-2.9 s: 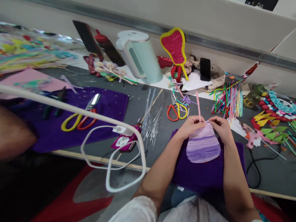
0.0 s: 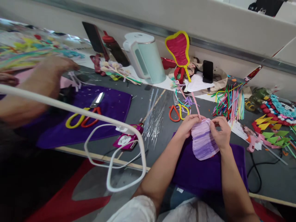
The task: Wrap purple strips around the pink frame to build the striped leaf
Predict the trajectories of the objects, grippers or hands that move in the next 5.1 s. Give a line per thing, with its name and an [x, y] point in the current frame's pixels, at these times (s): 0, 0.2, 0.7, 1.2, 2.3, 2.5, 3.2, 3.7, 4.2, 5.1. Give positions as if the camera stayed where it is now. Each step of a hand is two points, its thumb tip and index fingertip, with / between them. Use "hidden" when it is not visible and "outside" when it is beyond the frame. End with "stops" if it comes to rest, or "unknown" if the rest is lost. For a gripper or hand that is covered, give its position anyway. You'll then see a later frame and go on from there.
purple striped pipe-cleaner leaf with pink stem: [204, 139] [204, 139] [208, 143] [204, 146] [199, 148] [198, 151] [203, 152] [203, 163] [210, 160] [212, 172]
left hand: [202, 122]/[206, 119] [203, 122]/[206, 119] [207, 123]/[207, 121] [208, 125]/[208, 123] [208, 128]/[209, 125] [209, 131]/[211, 128] [214, 137]/[214, 128] [219, 148]/[220, 138] [220, 143]/[217, 138] [218, 155]/[214, 152]
right hand: [212, 123]/[211, 124] [212, 122]/[211, 124] [213, 124]/[211, 123] [209, 127]/[210, 129] [210, 129]/[209, 131] [211, 131]/[210, 133] [218, 134]/[215, 133] [222, 147]/[219, 145] [225, 144]/[224, 139] [223, 151]/[220, 149]

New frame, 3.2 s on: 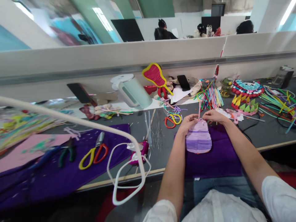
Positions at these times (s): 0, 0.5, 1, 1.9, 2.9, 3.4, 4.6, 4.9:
purple striped pipe-cleaner leaf with pink stem: [198, 136] [201, 143] [207, 140] [212, 147] [214, 156] [214, 156] [219, 157] [218, 158]
left hand: [200, 121]/[200, 117] [206, 126]/[206, 121] [206, 123]/[205, 122] [209, 132]/[206, 133] [211, 138]/[209, 140] [213, 140]/[210, 142] [216, 139]/[213, 143] [215, 140]/[213, 142]
right hand: [203, 118]/[202, 119] [208, 125]/[207, 125] [211, 123]/[210, 120] [212, 128]/[209, 128] [214, 134]/[217, 133] [217, 136]/[215, 131] unknown

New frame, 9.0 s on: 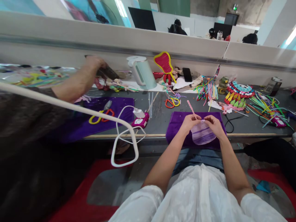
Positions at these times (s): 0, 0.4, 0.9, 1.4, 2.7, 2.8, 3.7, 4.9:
purple striped pipe-cleaner leaf with pink stem: [203, 132] [203, 132] [203, 133] [203, 133] [200, 135] [200, 134] [204, 137] [202, 114]
left hand: [201, 121]/[201, 119] [204, 122]/[202, 120] [202, 124]/[203, 121] [202, 124]/[202, 122] [198, 125]/[198, 125] [198, 125]/[199, 125] [199, 128]/[199, 127] [191, 114]/[188, 113]
right hand: [205, 121]/[204, 119] [204, 121]/[204, 121] [204, 122]/[204, 122] [205, 123]/[204, 122] [202, 124]/[202, 125] [203, 124]/[202, 125] [204, 127]/[202, 127] [215, 113]/[221, 109]

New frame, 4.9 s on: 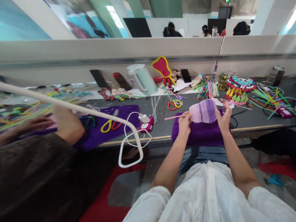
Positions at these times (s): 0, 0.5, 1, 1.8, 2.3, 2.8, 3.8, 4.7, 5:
purple striped pipe-cleaner leaf with pink stem: [203, 112] [201, 105] [198, 109] [195, 112] [196, 111] [200, 112] [204, 113] [205, 120] [205, 132]
left hand: [192, 113]/[190, 113] [196, 119]/[193, 114] [194, 118]/[193, 118] [199, 119]/[198, 120] [198, 121]/[193, 121] [196, 120]/[194, 117] [199, 120]/[197, 116] [205, 120]/[205, 115] [207, 117]/[206, 111]
right hand: [216, 110]/[222, 105] [202, 110]/[203, 111] [203, 112]/[203, 113] [200, 119]/[201, 118] [199, 116]/[200, 117] [195, 116]/[196, 118] unknown

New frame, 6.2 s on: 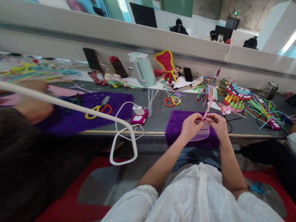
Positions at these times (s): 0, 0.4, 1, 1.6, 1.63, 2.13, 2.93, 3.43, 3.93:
purple striped pipe-cleaner leaf with pink stem: [201, 130] [202, 130] [202, 130] [200, 131] [200, 131] [201, 120] stops
left hand: [204, 122]/[203, 122] [203, 122]/[202, 122] [205, 124]/[203, 123] [202, 125]/[202, 123] [202, 124]/[202, 123] [201, 116]/[201, 114] stops
right hand: [207, 119]/[206, 117] [207, 120]/[205, 118] [208, 123]/[205, 124] [205, 124]/[203, 123] [205, 124]/[203, 123] [205, 115]/[202, 112] [204, 116]/[201, 110] [204, 115]/[203, 109] [204, 117]/[204, 113]

